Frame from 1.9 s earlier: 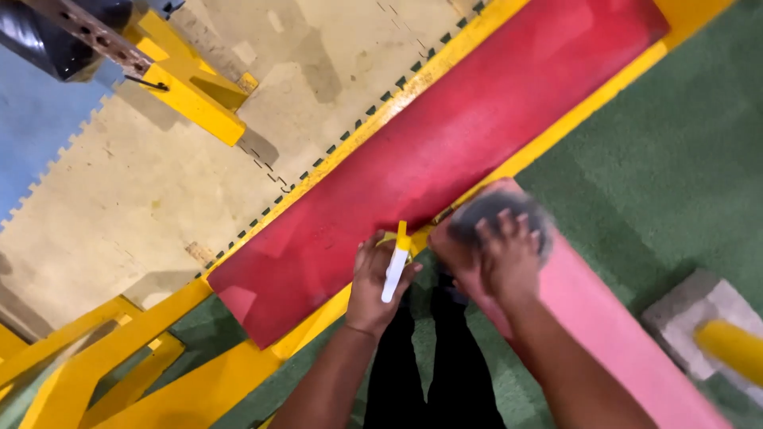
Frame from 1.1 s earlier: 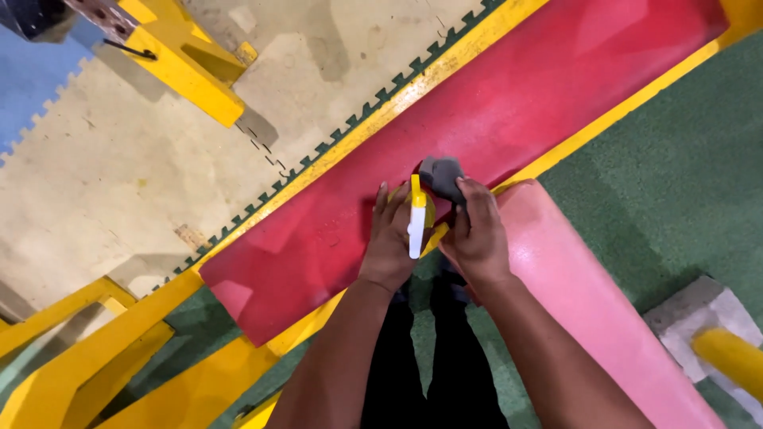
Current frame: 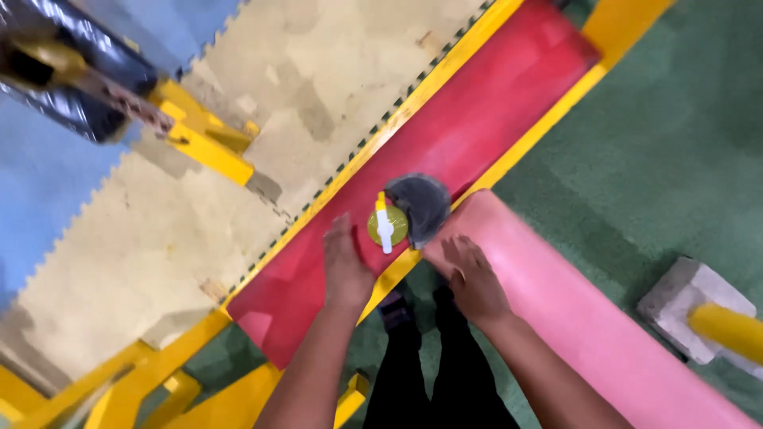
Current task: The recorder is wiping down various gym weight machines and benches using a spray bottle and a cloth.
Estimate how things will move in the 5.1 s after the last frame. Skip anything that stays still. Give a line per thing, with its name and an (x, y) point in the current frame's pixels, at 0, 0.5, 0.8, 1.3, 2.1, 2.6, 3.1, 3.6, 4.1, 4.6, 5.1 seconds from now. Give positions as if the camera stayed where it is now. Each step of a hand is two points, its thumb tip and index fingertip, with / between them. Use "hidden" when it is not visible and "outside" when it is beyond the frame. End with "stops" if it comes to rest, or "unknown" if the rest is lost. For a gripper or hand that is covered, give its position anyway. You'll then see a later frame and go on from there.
left hand: (369, 264)/(349, 219) (402, 313)/(389, 259) (520, 347)/(532, 285) outside outside outside outside outside outside outside outside
right hand: (455, 275)/(458, 240) (525, 356)/(538, 314) (603, 386)/(633, 338) outside outside outside outside outside outside outside outside

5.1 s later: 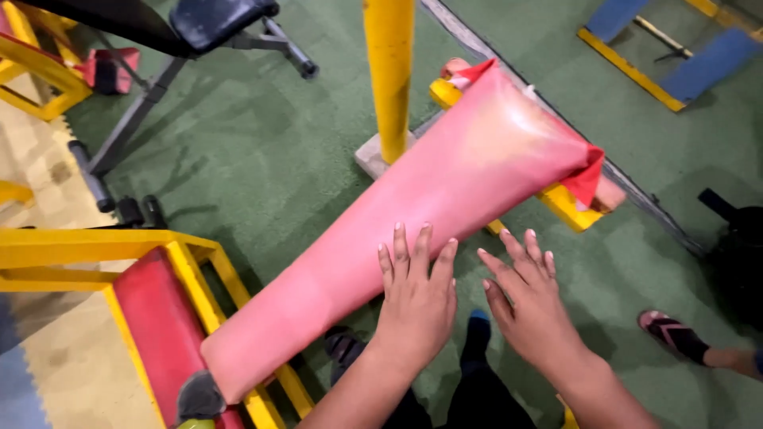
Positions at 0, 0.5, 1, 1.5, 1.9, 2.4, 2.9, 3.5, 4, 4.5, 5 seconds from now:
left hand: (451, 284)/(450, 241) (565, 228)/(564, 186) (636, 205)/(639, 159) (626, 201)/(625, 155) (594, 196)/(591, 149) (574, 199)/(568, 152) (497, 239)/(476, 196) (352, 328)/(323, 283) (276, 307)/(243, 270) (238, 236)/(205, 199) (232, 209)/(204, 174)
right hand: (489, 291)/(483, 256) (581, 236)/(576, 202) (646, 214)/(642, 177) (636, 207)/(630, 170) (603, 199)/(597, 165) (587, 202)/(579, 166) (511, 235)/(493, 204) (362, 315)/(341, 285) (282, 303)/(263, 274) (248, 231)/(227, 207) (245, 212)/(227, 190)

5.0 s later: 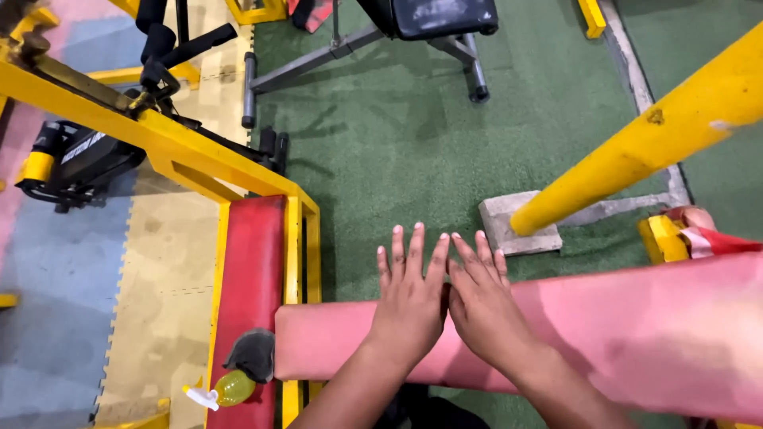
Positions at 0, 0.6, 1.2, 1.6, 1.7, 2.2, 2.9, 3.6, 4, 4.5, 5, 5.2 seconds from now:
left hand: (447, 287)/(443, 239) (381, 315)/(388, 264) (330, 351)/(338, 296) (375, 400)/(395, 333) (392, 413)/(420, 349) outside outside outside outside outside outside outside
right hand: (453, 293)/(448, 259) (395, 320)/(396, 284) (343, 358)/(349, 316) (393, 397)/(402, 355) (413, 410)/(426, 367) outside outside outside outside outside outside outside

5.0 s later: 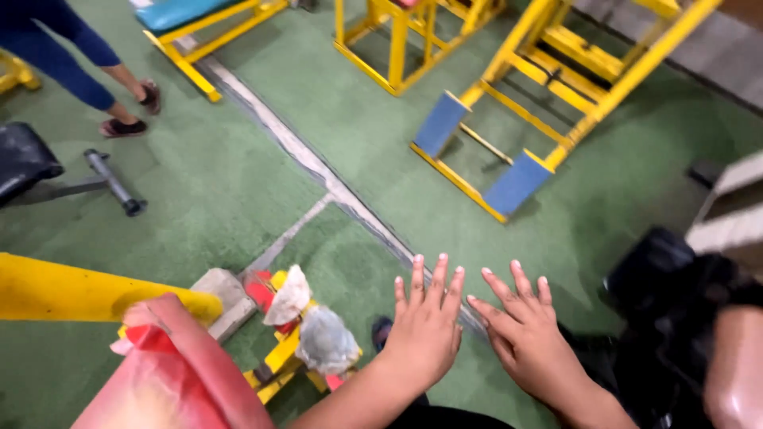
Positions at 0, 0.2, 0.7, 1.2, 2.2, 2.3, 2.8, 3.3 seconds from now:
left hand: (455, 326)/(457, 271) (428, 269)/(425, 217) (365, 176)/(345, 133) (316, 103)/(279, 70) (148, 46)/(108, 19) (141, 41)/(100, 16) (85, 5)/outside outside
right hand: (491, 330)/(470, 300) (460, 267)/(440, 241) (380, 167)/(362, 140) (320, 80)/(299, 66) (152, 30)/(128, 20) (141, 24)/(118, 14) outside outside

